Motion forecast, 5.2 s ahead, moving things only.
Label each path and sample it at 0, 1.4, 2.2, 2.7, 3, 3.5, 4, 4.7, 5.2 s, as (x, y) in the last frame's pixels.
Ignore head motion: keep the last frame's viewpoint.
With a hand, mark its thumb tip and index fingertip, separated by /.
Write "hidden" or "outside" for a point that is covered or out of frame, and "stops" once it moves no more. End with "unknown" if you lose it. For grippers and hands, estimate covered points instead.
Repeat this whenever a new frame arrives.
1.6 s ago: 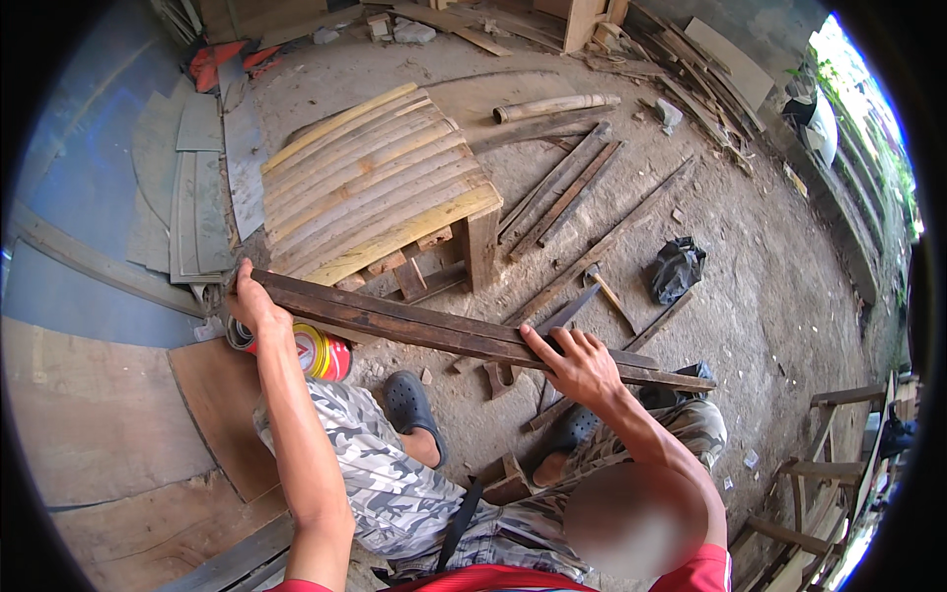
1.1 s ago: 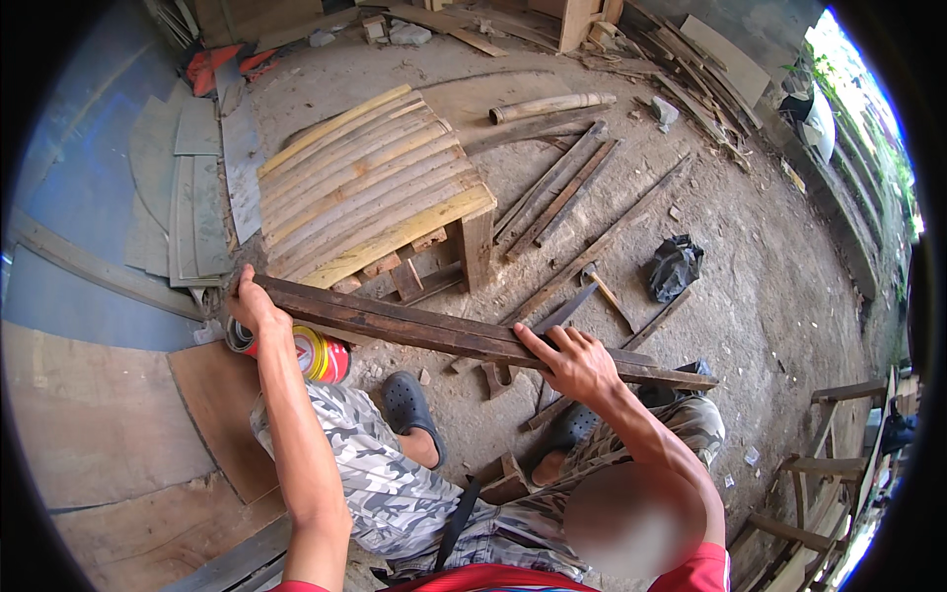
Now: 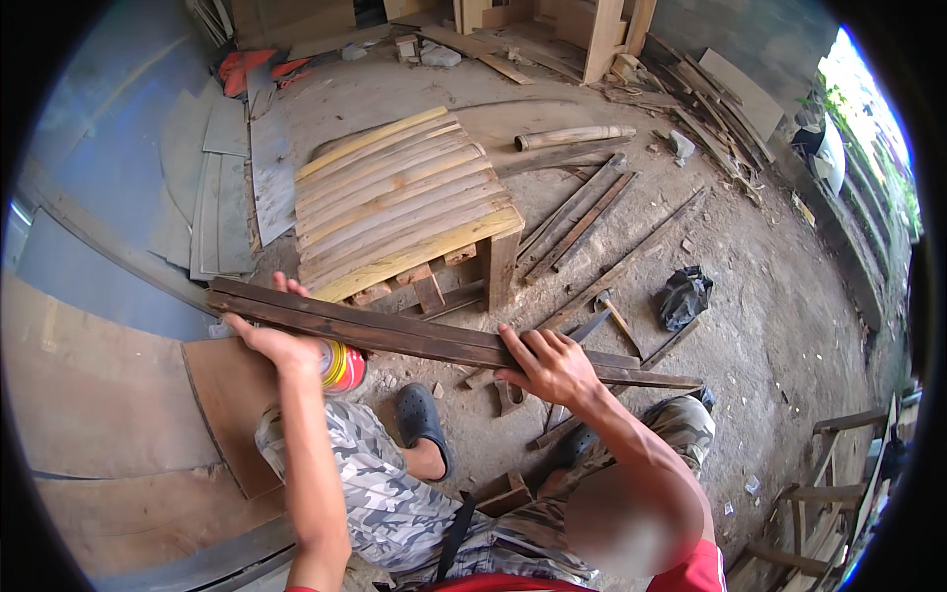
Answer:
long dark wooden strip: (441, 351) (418, 336) (412, 337) (438, 337) (457, 335) (473, 357) (502, 351) (485, 348) (486, 343)
shorter dark wooden strip: (422, 329) (391, 315) (386, 316) (403, 317) (413, 316) (421, 355) (454, 347) (432, 347) (435, 344)
hand saw with wooden handle: (570, 339) (570, 339) (570, 339) (570, 339) (570, 339) (570, 339) (570, 339) (570, 339) (575, 319)
left hand: (229, 309)/(267, 278) (276, 298)/(301, 303) (279, 291)/(302, 290) (322, 297)/(357, 289) (474, 366)/(460, 377) (500, 390)/(493, 352) (501, 369)/(503, 343) (479, 361)/(475, 333) (481, 357)/(475, 330)
right hand: (503, 372)/(505, 321) (527, 352)/(536, 299) (511, 369)/(523, 315) (503, 360)/(520, 315) (512, 354)/(526, 313) (505, 368)/(504, 331) (581, 345)/(611, 308) (571, 391)/(571, 393) (507, 400)/(510, 398)

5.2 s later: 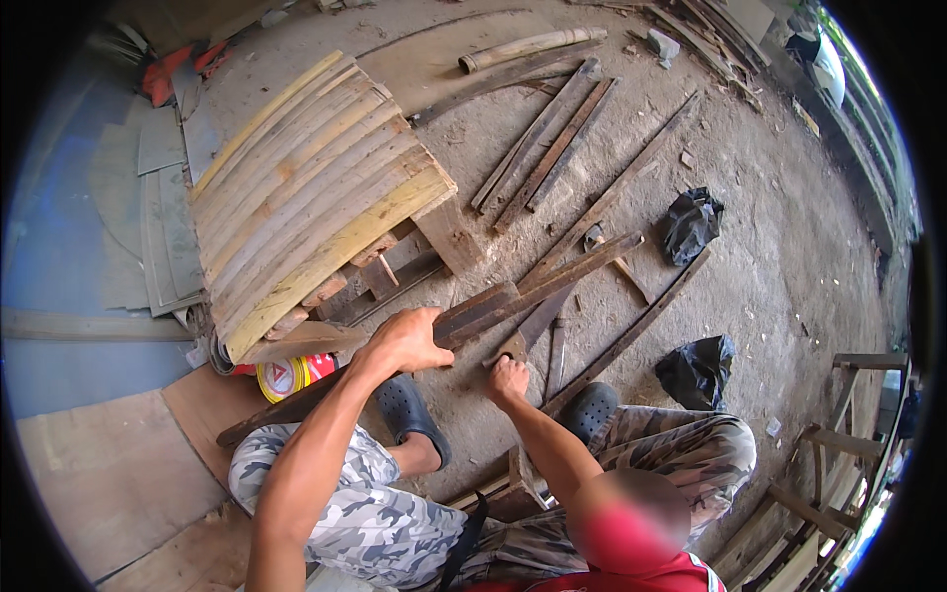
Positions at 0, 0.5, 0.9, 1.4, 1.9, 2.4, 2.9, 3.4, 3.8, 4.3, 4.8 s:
long dark wooden strip: (448, 334) (436, 322) (429, 331) (426, 321) (420, 317) (424, 322) (419, 318) (467, 354) (487, 366) (516, 363) (521, 371)
shorter dark wooden strip: (388, 349) (393, 330) (383, 340) (383, 329) (378, 322) (381, 325) (381, 318) (401, 352) (401, 366) (426, 361) (465, 345)
hand saw with wooden handle: (542, 317) (584, 357) (611, 411) (421, 559) outside (441, 586) (598, 437) (739, 252) (687, 296) (746, 343) (750, 314)
left hand: (443, 356)/(434, 318) (440, 348)/(440, 317) (423, 362)/(423, 334) (420, 364)/(423, 327) (416, 362)/(416, 328) (419, 364)/(418, 337) (413, 357)/(413, 331) (460, 380)/(462, 340) (477, 394)/(473, 370) (516, 388)/(481, 375) (553, 330)/(524, 336)
right hand: (497, 370)/(501, 365) (593, 340)/(599, 342) (630, 430)/(638, 428) (556, 457)/(577, 458) (557, 453)/(581, 462) (561, 451)/(588, 463) (623, 492)/(638, 482) (646, 363)/(673, 344) (617, 340)/(639, 316) (618, 334)/(631, 327) (654, 341)/(661, 337)

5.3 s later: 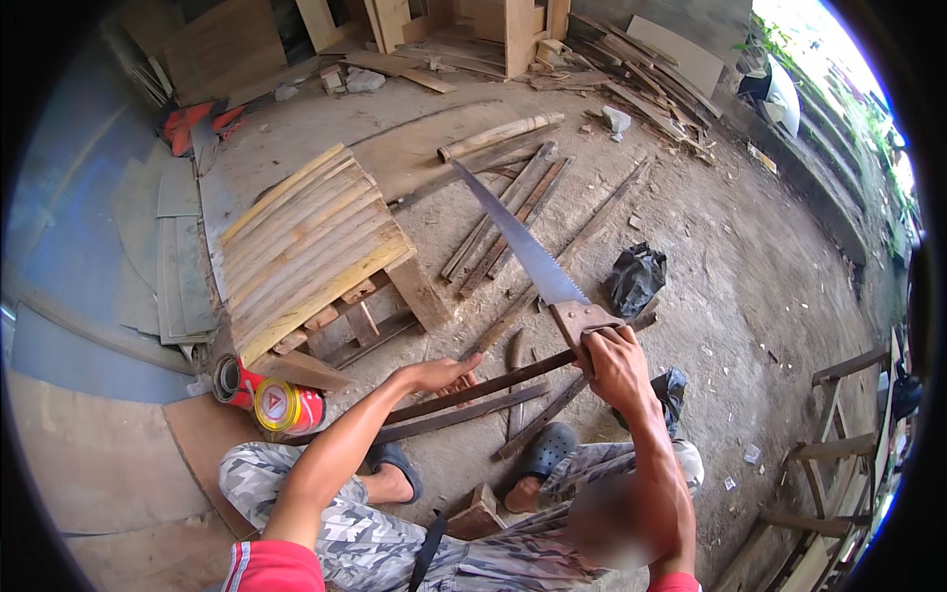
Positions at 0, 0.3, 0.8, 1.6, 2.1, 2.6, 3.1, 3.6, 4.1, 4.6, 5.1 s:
long dark wooden strip: (436, 404) (402, 378) (293, 296) (309, 289) (311, 288) (321, 281) (325, 278) (328, 274) (323, 283) (323, 285) (310, 286)
hand saw with wooden handle: (542, 269) (527, 227) (526, 176) (445, 247) (429, 275) (420, 291) (393, 249) (388, 230) (389, 236) (411, 267) (397, 251)
left hand: (476, 362)/(468, 390) (434, 389)/(419, 359) (325, 293)/(320, 268) (387, 253)/(378, 234) (388, 235)/(379, 236) (384, 235)/(372, 246) (382, 232)/(366, 249) (382, 231)/(366, 246) (383, 233)/(371, 253) (382, 239)/(378, 242) (392, 250)/(367, 247)
right hand: (576, 359)/(585, 347) (558, 334)/(574, 316) (529, 277)/(539, 263) (487, 342)/(497, 346) (462, 362)/(477, 360) (450, 395)/(477, 350) (421, 350)/(430, 301) (412, 312)/(424, 265) (417, 315)/(429, 268) (444, 356)/(456, 305) (430, 332)/(441, 285)

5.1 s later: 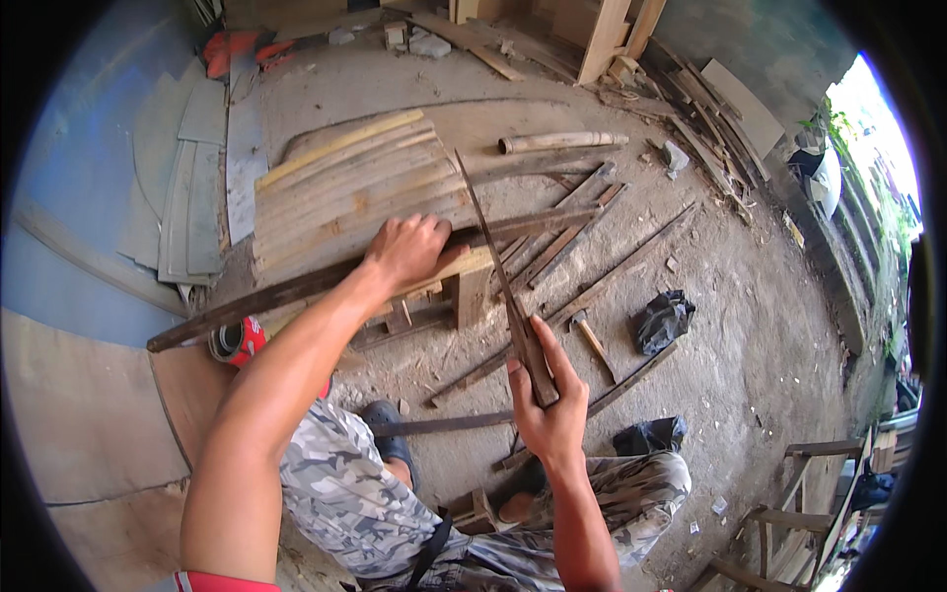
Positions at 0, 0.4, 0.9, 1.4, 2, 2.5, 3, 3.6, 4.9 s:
hand saw with wooden handle: (497, 266) (524, 340) (522, 334) (520, 333) (518, 342) (511, 328) (497, 293) (508, 314) (525, 296)
right hand: (515, 363)/(538, 317) (548, 458)/(570, 410) (546, 445)/(566, 394) (541, 431)/(562, 379) (532, 456)/(556, 406) (527, 436)/(549, 387) (521, 392)/(542, 343) (529, 417)/(547, 362) (534, 401)/(559, 350)

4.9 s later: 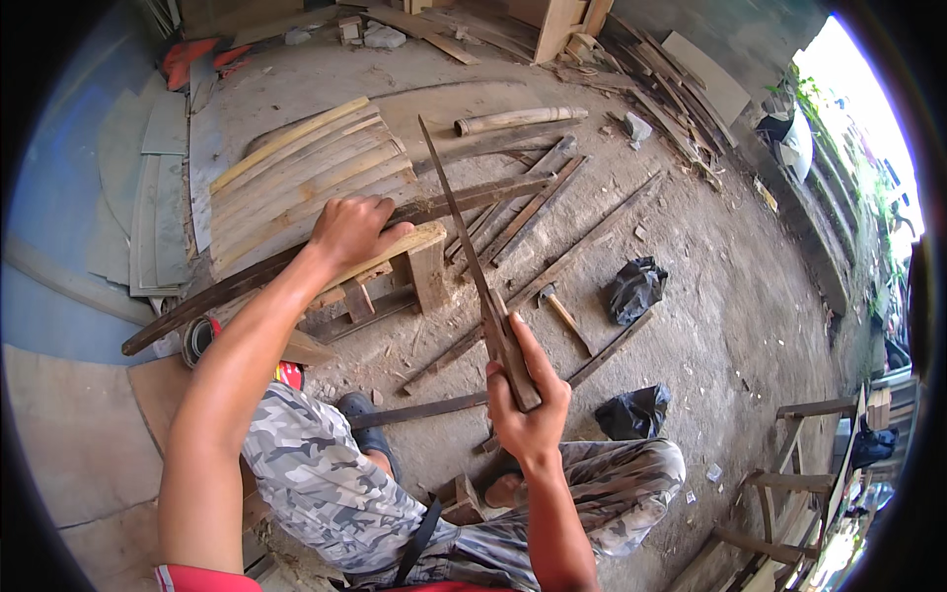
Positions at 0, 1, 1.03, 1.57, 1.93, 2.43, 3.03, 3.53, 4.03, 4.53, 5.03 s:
hand saw with wooden handle: (473, 263) (461, 282) (461, 283) (432, 205) (478, 288) (475, 304) (473, 309) (471, 310) (448, 262) (434, 230) (425, 209)
right hand: (494, 373)/(514, 317) (496, 406)/(515, 350) (496, 408)/(515, 351) (466, 300)/(475, 246) (518, 427)/(530, 376) (510, 444)/(523, 394) (507, 451)/(516, 404) (499, 449)/(513, 402) (479, 373)/(491, 315) (466, 325)/(478, 263) (453, 294)/(462, 231)

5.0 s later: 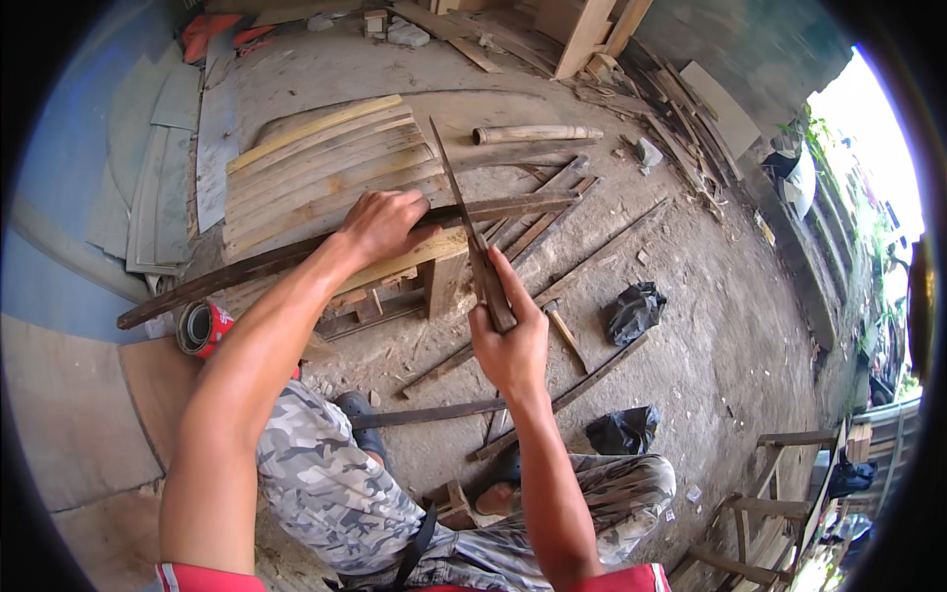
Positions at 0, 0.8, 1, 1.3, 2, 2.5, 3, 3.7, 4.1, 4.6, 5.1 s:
hand saw with wooden handle: (466, 222) (488, 324) (490, 289) (484, 302) (488, 334) (487, 300) (475, 257) (502, 324) (468, 223) (461, 214) (460, 205)
right hand: (484, 309)/(501, 248) (512, 454)/(528, 398) (506, 396)/(524, 333) (491, 419)/(516, 353) (498, 462)/(521, 406) (499, 419)/(520, 355) (492, 353)/(509, 294) (530, 463)/(545, 406) (489, 321)/(504, 266) (479, 303)/(495, 245) (476, 301)/(493, 244)

